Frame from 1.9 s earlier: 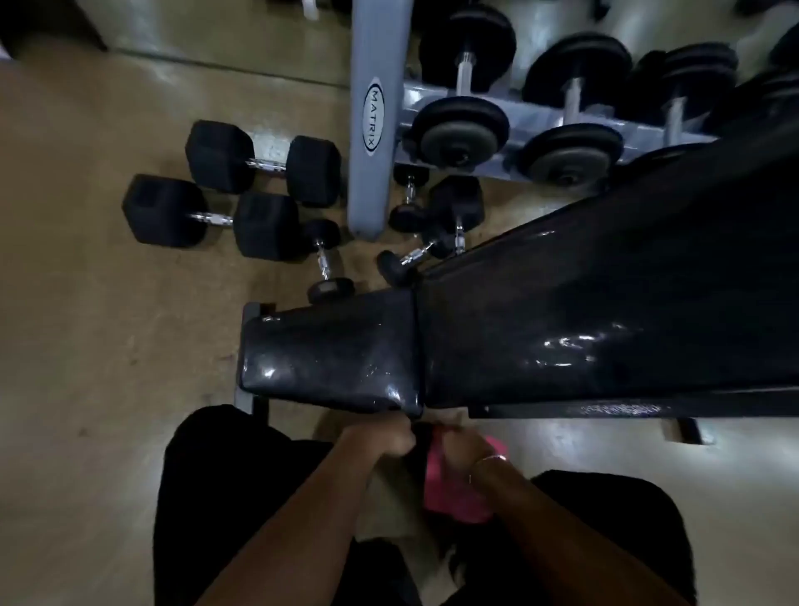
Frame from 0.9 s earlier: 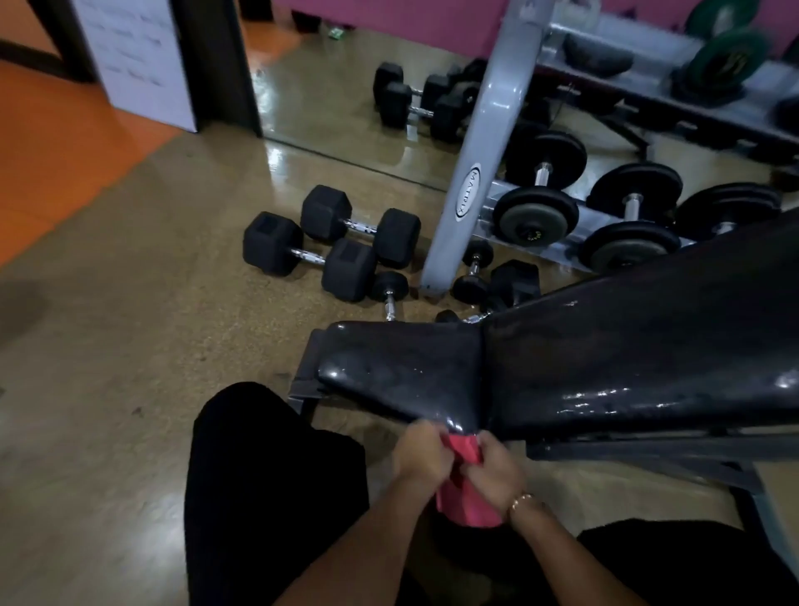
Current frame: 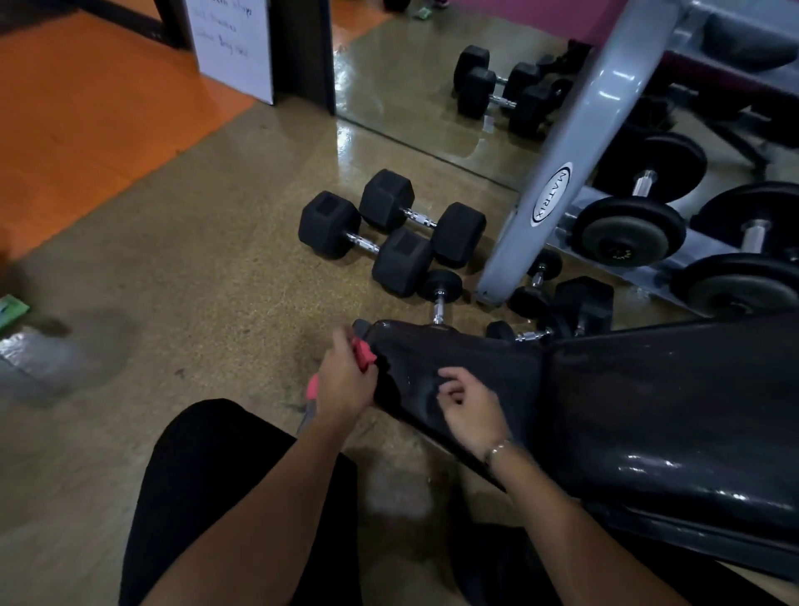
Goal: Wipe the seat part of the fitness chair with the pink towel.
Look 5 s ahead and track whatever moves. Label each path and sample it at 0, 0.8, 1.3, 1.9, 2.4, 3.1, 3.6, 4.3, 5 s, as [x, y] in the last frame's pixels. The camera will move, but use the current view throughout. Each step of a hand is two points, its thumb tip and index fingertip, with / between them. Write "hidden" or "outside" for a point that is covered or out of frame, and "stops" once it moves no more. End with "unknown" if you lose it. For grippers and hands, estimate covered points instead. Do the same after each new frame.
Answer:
pink towel: [345, 367] [367, 366] [383, 337] [389, 327] [393, 351] [392, 372] [417, 403] [409, 346] [424, 337]
left hand: [371, 365]/[355, 339] [379, 375]/[378, 359] [391, 353]/[402, 341] [405, 333]/[415, 328] [385, 363]/[405, 353] [389, 387]/[401, 374] [413, 426]/[430, 405] [412, 362]/[431, 350] [429, 349]/[448, 346]
right hand: [441, 393]/[435, 376] [486, 411]/[489, 386] [482, 414]/[486, 378] [481, 412]/[485, 376] [481, 413]/[485, 377] [483, 413]/[487, 376] [484, 414]/[488, 377] [483, 413]/[488, 377] [488, 419]/[488, 379]

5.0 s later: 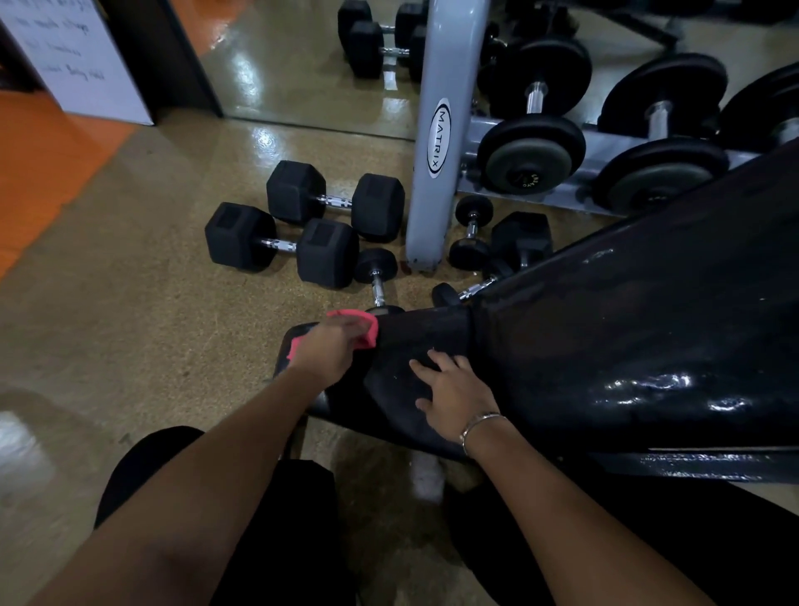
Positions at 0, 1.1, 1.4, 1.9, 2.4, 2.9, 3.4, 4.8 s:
pink towel: [338, 332] [358, 381] [359, 387] [382, 397] [373, 350] [395, 332] [411, 333] [426, 370]
left hand: [347, 342]/[367, 333] [367, 399]/[380, 379] [368, 408]/[380, 388] [394, 421]/[413, 402] [381, 354]/[399, 346] [411, 339]/[430, 335] [427, 345]/[445, 327] [445, 391]/[467, 377]
right hand: [419, 398]/[412, 355] [518, 371]/[521, 341] [526, 369]/[529, 342] [522, 372]/[528, 343] [523, 369]/[527, 337] [518, 369]/[524, 337] [522, 367]/[522, 329] [550, 376]/[555, 340]

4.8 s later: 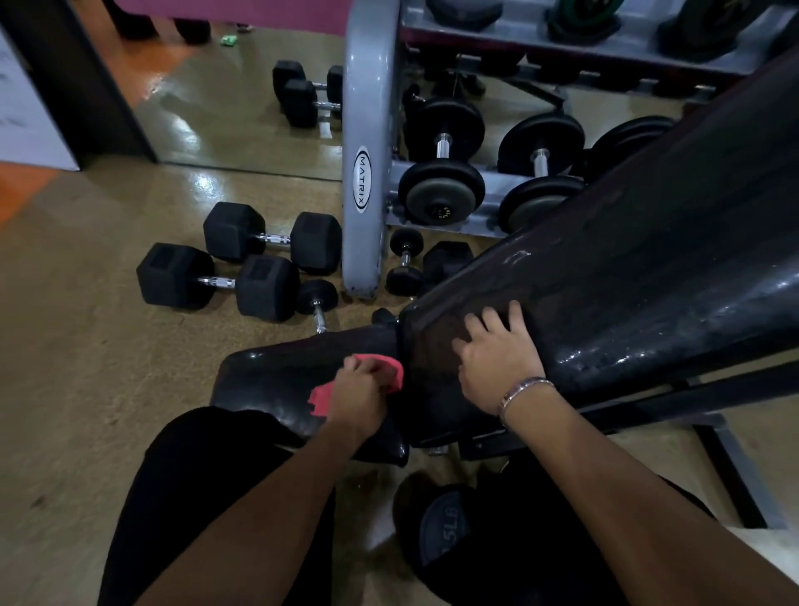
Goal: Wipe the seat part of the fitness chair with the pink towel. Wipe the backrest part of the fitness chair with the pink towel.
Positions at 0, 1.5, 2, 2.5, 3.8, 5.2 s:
pink towel: [358, 381] [369, 437] [355, 408] [418, 428] [402, 375] [401, 323]
left hand: [377, 399]/[396, 384] [394, 451]/[401, 437] [372, 413]/[393, 402] [409, 402]/[413, 393] [408, 354]/[411, 353] [415, 309]/[418, 293]
right hand: [456, 369]/[461, 339] [454, 366]/[455, 338] [481, 336]/[485, 319] [486, 343]/[491, 323] [476, 338]/[477, 317] [475, 331]/[478, 313]

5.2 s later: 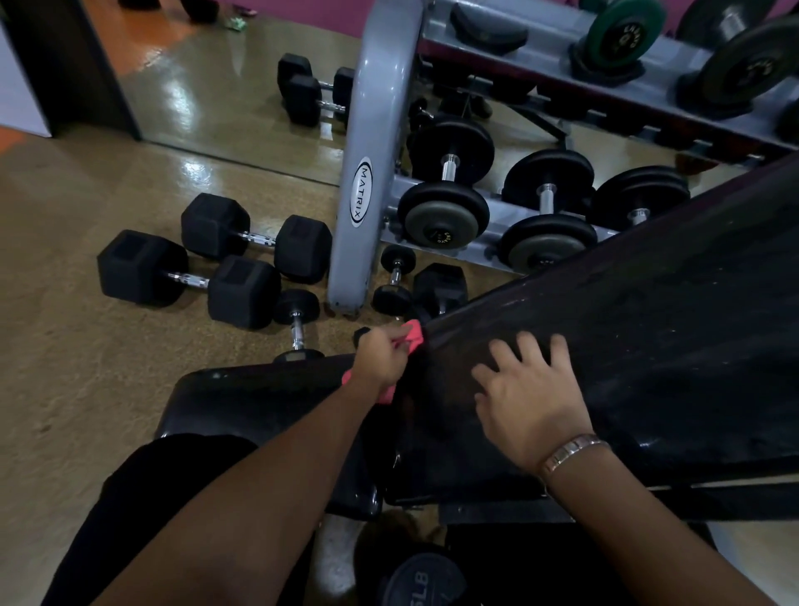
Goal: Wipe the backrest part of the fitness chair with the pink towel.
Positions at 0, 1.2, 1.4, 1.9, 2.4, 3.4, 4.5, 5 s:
pink towel: [387, 357] [399, 360] [392, 359] [399, 372] [398, 360] [391, 381] [408, 401] [425, 409]
left hand: [404, 344]/[409, 326] [418, 359]/[426, 338] [413, 345]/[420, 328] [416, 373]/[425, 352] [417, 348]/[424, 329] [411, 370]/[422, 351] [425, 397]/[437, 372] [447, 415]/[462, 389]
right hand: [474, 388]/[477, 365] [508, 347]/[508, 322] stops

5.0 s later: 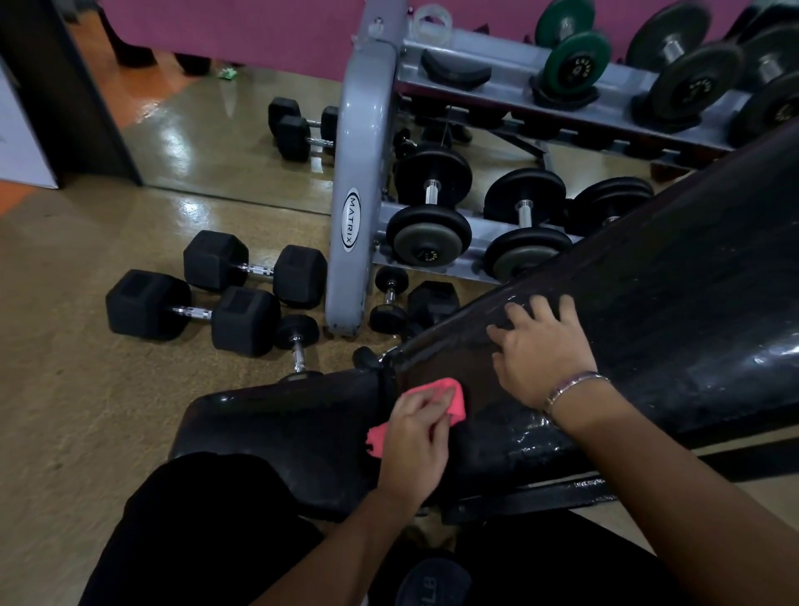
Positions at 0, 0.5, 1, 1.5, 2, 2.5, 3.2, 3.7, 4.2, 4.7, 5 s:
pink towel: [419, 414] [430, 442] [438, 435] [458, 437] [461, 443] [452, 388] [441, 351] [444, 334] [440, 324] [455, 326] [467, 331]
left hand: [440, 418]/[453, 392] [451, 456]/[465, 428] [439, 443]/[449, 418] [480, 443]/[491, 414] [460, 441]/[476, 415] [467, 387]/[474, 362] [458, 350]/[466, 328] [452, 340]/[459, 321] [461, 309]/[464, 292] [467, 336]/[479, 317] [480, 336]/[491, 316]
right hand: [491, 350]/[492, 328] [521, 346]/[522, 330] [526, 366]/[522, 341] [526, 366]/[521, 339] [529, 367]/[528, 343] [530, 363]/[529, 345] [530, 362]/[528, 345] [532, 362]/[531, 346] [531, 361]/[529, 346] stops

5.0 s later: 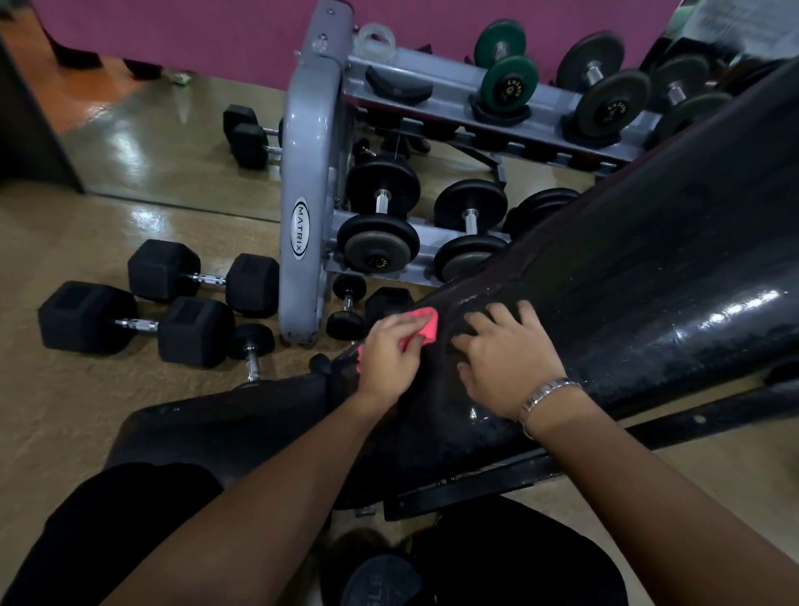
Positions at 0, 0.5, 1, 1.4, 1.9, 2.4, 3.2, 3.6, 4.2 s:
pink towel: [404, 332] [395, 332] [402, 330] [407, 343] [409, 339] [412, 359] [412, 360] [422, 368] [424, 377]
left hand: [416, 337]/[426, 318] [402, 334]/[411, 317] [422, 327]/[428, 307] [422, 345]/[430, 326] [420, 340]/[429, 320] [424, 368]/[439, 346] [423, 364]/[436, 340] [436, 381]/[453, 355] [445, 379]/[457, 352]
right hand: [455, 358]/[454, 339] [455, 361]/[455, 341] [488, 343]/[488, 334] [485, 342]/[481, 328] [507, 328]/[503, 313] stops

